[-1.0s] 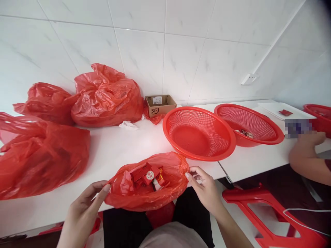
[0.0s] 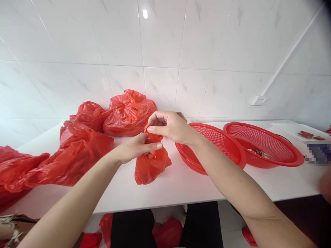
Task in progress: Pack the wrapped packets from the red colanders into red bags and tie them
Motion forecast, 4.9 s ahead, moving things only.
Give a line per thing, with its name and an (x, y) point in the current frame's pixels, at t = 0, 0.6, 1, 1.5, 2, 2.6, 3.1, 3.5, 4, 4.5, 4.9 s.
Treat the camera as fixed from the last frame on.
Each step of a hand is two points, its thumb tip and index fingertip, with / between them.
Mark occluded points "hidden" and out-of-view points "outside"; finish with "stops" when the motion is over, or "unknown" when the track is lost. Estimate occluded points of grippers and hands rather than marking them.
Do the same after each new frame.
small red plastic bag: (152, 163) (154, 162) (159, 170) (154, 160) (153, 175) (157, 188) (161, 190) (161, 189) (154, 179) (155, 176) (155, 181)
left hand: (163, 145)/(160, 144) (159, 148)/(158, 151) (144, 148)/(152, 145) (134, 181)/(139, 181) (146, 163)/(151, 158) (147, 183)/(153, 177) (150, 192)/(161, 186) (154, 189)/(163, 182) (134, 172)/(143, 177) (153, 167)/(155, 161) (152, 161)/(154, 167)
right hand: (148, 129)/(150, 130) (156, 146)/(156, 144) (154, 145)/(148, 143) (160, 133)/(164, 138) (155, 154)/(153, 147) (167, 162)/(164, 160) (159, 163)/(159, 164) (161, 162)/(159, 167) (161, 150)/(158, 156) (153, 154)/(150, 155) (157, 150)/(155, 151)

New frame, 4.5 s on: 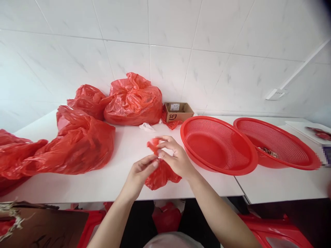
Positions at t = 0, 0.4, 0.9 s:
right hand: (158, 150)/(155, 150) (163, 145)/(161, 146) (169, 163)/(170, 160)

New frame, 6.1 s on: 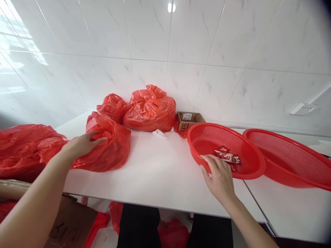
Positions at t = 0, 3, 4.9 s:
small red plastic bag: hidden (162, 177) (189, 196)
right hand: (204, 165)/(201, 156) (179, 184)/(174, 169) (228, 173)/(223, 169)

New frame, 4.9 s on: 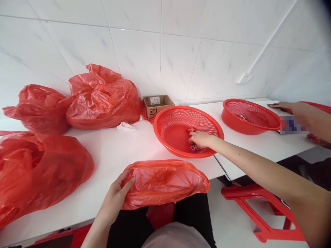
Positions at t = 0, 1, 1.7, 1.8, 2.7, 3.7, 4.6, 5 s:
small red plastic bag: (164, 183) (144, 178) (155, 177) (154, 177) (150, 180) stops
handful of dark red wrapped packets: (193, 140) (156, 167) (150, 169) stops
cream wrapped packet: (194, 137) (194, 137) (196, 140) (197, 139) (149, 165) (154, 180) stops
red wrapped packet: (190, 128) (190, 128) (190, 128) (190, 128) (190, 128) (188, 131) (141, 188) (141, 188)
small red wrapped packet: (201, 146) (201, 146) (201, 146) (201, 146) (201, 146) hidden (184, 145) (144, 200)
left hand: (135, 175)/(133, 168) (134, 184)/(130, 165) (125, 186)/(117, 169) (124, 188)/(116, 171) (122, 181)/(116, 165) (113, 190)/(107, 172) (118, 185)/(112, 165) (112, 195)/(102, 175)
right hand: (197, 148)/(193, 145) (160, 177)/(157, 157) (199, 146)/(193, 140) (199, 144)/(194, 140) (148, 182)/(140, 158) (184, 134)/(184, 133) (189, 151)/(187, 151) (170, 163)/(168, 154)

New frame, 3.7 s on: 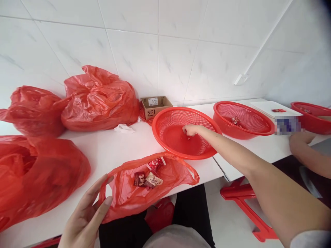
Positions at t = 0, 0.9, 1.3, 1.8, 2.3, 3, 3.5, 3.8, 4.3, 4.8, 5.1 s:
small red plastic bag: (147, 185) (148, 185) (148, 186) (146, 195) (132, 189) (128, 204) (124, 179) (127, 177) (130, 181) (132, 187) (145, 169)
red wrapped packet: (186, 132) (139, 193) (139, 193) (139, 193) hidden hidden hidden hidden hidden hidden hidden
small red wrapped packet: hidden (183, 146) (143, 206) (143, 206) hidden hidden hidden hidden hidden hidden hidden
left hand: (110, 197)/(103, 177) (115, 191)/(109, 170) (109, 202)/(98, 180) (103, 222)/(104, 219) unknown
right hand: (182, 136)/(183, 135) (187, 153)/(186, 153) (169, 167)/(167, 157) (190, 180)/(192, 186) (201, 146)/(213, 157) (113, 141)/(147, 137) (130, 131)/(128, 129) (129, 141)/(129, 138) (135, 138)/(124, 134) (142, 147)/(147, 153) (161, 130)/(165, 135)

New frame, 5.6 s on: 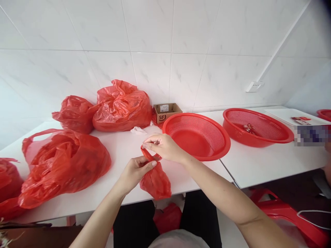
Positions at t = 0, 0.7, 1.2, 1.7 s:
small red plastic bag: (155, 179) (154, 172) (155, 182) (148, 185)
left hand: (156, 161)/(157, 162) (151, 167)/(149, 167) (152, 168)/(152, 169) (147, 167)/(150, 166)
right hand: (144, 144)/(143, 148) (159, 170)/(158, 167) (157, 170)/(154, 163) (154, 167)/(150, 164)

